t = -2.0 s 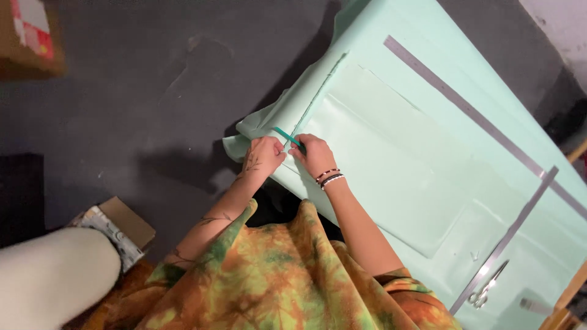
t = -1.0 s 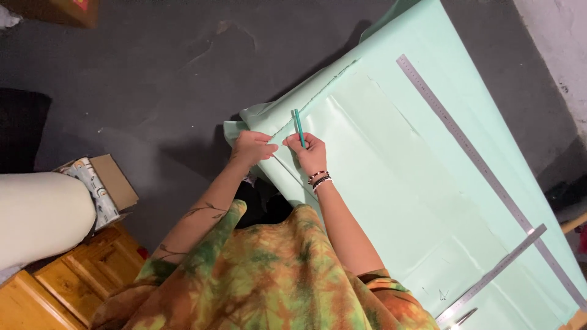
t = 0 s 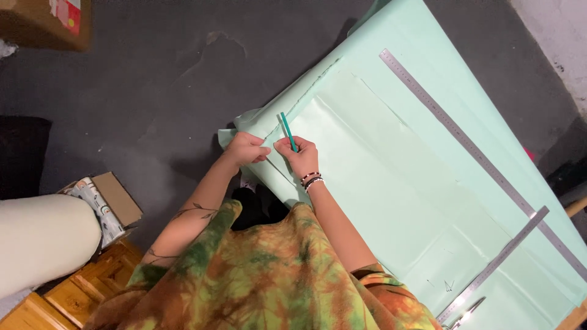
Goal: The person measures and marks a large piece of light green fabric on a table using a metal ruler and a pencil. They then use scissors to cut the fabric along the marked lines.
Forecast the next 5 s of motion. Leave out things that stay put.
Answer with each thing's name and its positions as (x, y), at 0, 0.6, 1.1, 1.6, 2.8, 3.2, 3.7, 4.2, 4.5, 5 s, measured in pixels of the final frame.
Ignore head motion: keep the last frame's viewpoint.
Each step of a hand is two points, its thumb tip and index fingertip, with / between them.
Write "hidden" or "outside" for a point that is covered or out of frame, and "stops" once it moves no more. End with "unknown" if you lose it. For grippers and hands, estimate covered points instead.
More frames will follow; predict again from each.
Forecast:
green pencil: (289, 132) (288, 133) (314, 127) (431, 271) (414, 285) stops
light green fabric piece: (371, 172) (371, 173) (369, 175) (341, 164) (377, 177) (377, 165) stops
left hand: (269, 150)/(263, 144) (266, 152)/(266, 145) (263, 154)/(260, 142) (288, 116)/(271, 106) (337, 75)/(331, 71) (341, 67)/(333, 68) (339, 68)/(329, 70) (335, 84)/(326, 81) (330, 80)/(325, 79) (329, 79)/(321, 75)
right hand: (276, 146)/(279, 145) (276, 148)/(279, 147) (315, 142)/(310, 140) (426, 276)/(428, 278) (358, 79)/(363, 80) (355, 75)/(357, 76) (353, 75)/(353, 78) (356, 70)/(357, 70) (355, 69)/(355, 68) (367, 83)/(369, 76)

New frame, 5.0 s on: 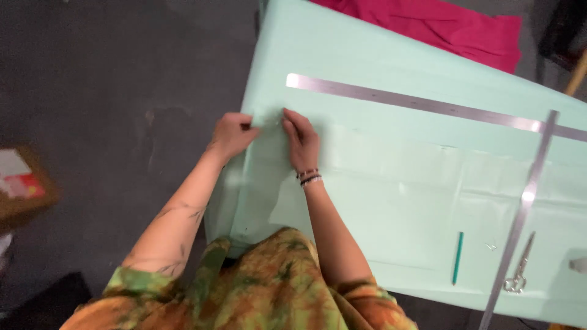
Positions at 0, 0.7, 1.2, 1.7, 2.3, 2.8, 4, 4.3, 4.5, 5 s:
light green fabric piece: (349, 192) (331, 191) (333, 188) (345, 201) (337, 197) (339, 199) (341, 196) (341, 195) (343, 195) (346, 211)
left hand: (255, 128)/(244, 133) (250, 174)/(232, 170) (247, 173)/(226, 170) (253, 177)/(238, 171) (249, 179)/(242, 174) (247, 181)/(241, 176) (253, 183)/(248, 180) (248, 188)/(247, 183) (249, 187)/(246, 177) (249, 199)/(248, 178)
right hand: (288, 122)/(285, 115) (489, 250)/(495, 253) (468, 216)/(473, 210) (311, 185)/(313, 180) (254, 179)/(258, 179) (254, 179)/(259, 180) (257, 178)/(259, 177) (257, 178)/(257, 176) (257, 179)/(257, 179) (358, 193)/(354, 189)

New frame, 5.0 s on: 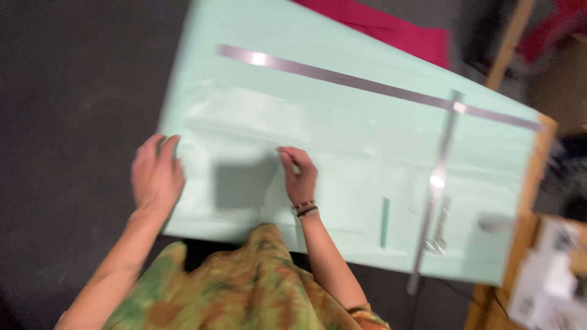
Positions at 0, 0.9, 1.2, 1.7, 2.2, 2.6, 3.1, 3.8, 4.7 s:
green pencil: (384, 222) (384, 222) (384, 222) (384, 222) (384, 222) (384, 222) (384, 222) (396, 229) (191, 229)
shorter metal ruler: (436, 188) (426, 186) (434, 204) (183, 147) (174, 138) (176, 135) (178, 136) (174, 135) (177, 127)
left hand: (181, 163)/(180, 141) (201, 176)/(204, 165) (174, 179)/(179, 169) (142, 155)/(149, 144) (181, 158)/(187, 116) (176, 162)/(181, 115) (176, 162)/(183, 115) (176, 171)/(189, 105) (178, 168)/(184, 98)
right hand: (287, 154)/(283, 151) (410, 235)/(418, 240) (424, 248)/(429, 241) (181, 218)/(190, 204) (161, 211)/(172, 193) (160, 214)/(173, 193) (165, 225)/(188, 204) (387, 247)/(392, 244) (166, 231)/(173, 231)

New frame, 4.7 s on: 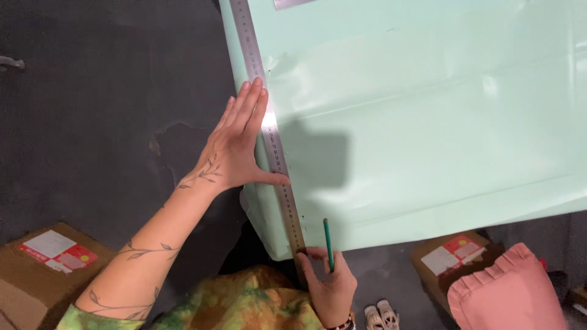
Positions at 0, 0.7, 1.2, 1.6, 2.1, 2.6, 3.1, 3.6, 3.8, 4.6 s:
green pencil: (328, 245) (321, 257) (326, 258) (322, 262) (320, 263) (322, 260) (340, 258) (340, 244) (338, 244) (328, 237)
shorter metal ruler: (271, 133) (268, 137) (271, 140) (272, 138) (272, 141) (271, 140) (274, 141) (275, 143) (275, 143) (282, 145)
left hand: (290, 183)/(265, 90) (288, 183)/(262, 89) (290, 184)/(263, 90) (291, 185)/(264, 91) (291, 185)/(264, 91) (291, 196)/(263, 92) stops
right hand: (303, 257)/(309, 254) (288, 266)/(307, 248) (293, 262)/(310, 248) (292, 264)/(309, 250) (293, 262)/(308, 250) (293, 264)/(308, 251) (318, 264)/(319, 257) (313, 236)/(317, 236) (313, 235)/(315, 235) (308, 231)/(307, 229)

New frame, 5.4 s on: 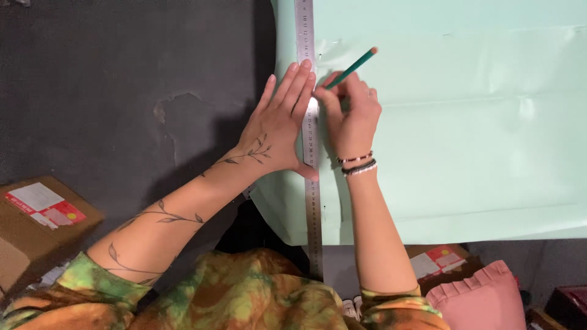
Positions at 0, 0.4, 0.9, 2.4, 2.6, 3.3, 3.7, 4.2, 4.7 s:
green pencil: (349, 71) (360, 28) (432, 77) outside stops
shorter metal ruler: (310, 133) (312, 133) (307, 125) outside stops
silver scissors: hidden hidden hidden outside outside (513, 230) (348, 308) (327, 283) (327, 279)
light green fabric piece: (449, 124) (449, 124) (449, 124) hidden (378, 133) (449, 138) (450, 137) (444, 136) (443, 131)
right hand: (316, 88)/(326, 91) (323, 36)/(329, 37) (383, 62)/(399, 66) outside outside (486, 227)/(488, 229) (336, 323)/outside (313, 298)/(333, 320) (303, 288)/(327, 309)

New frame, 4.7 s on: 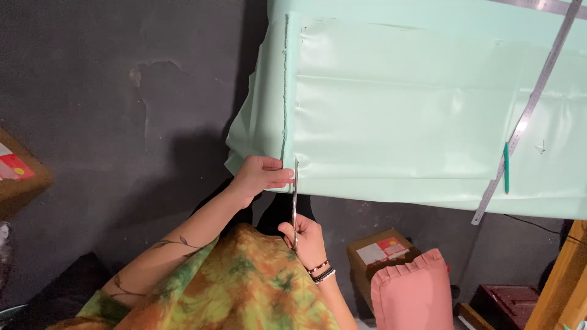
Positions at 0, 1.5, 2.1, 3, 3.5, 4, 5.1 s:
silver scissors: (295, 207) (292, 196) (291, 189) (289, 182) (288, 182) (285, 178) (284, 155)
left hand: (293, 173)/(282, 167) (289, 175)/(278, 168) (288, 180)/(278, 175) (280, 185)/(273, 179) (275, 188)/(268, 180) (270, 189)/(262, 182) (267, 190)/(260, 181)
right hand: (273, 220)/(291, 240) (272, 210)/(290, 232) (271, 201)/(288, 224) (271, 198)/(286, 222) (270, 198)/(286, 221) (267, 194)/(284, 216) (271, 168)/(283, 192)

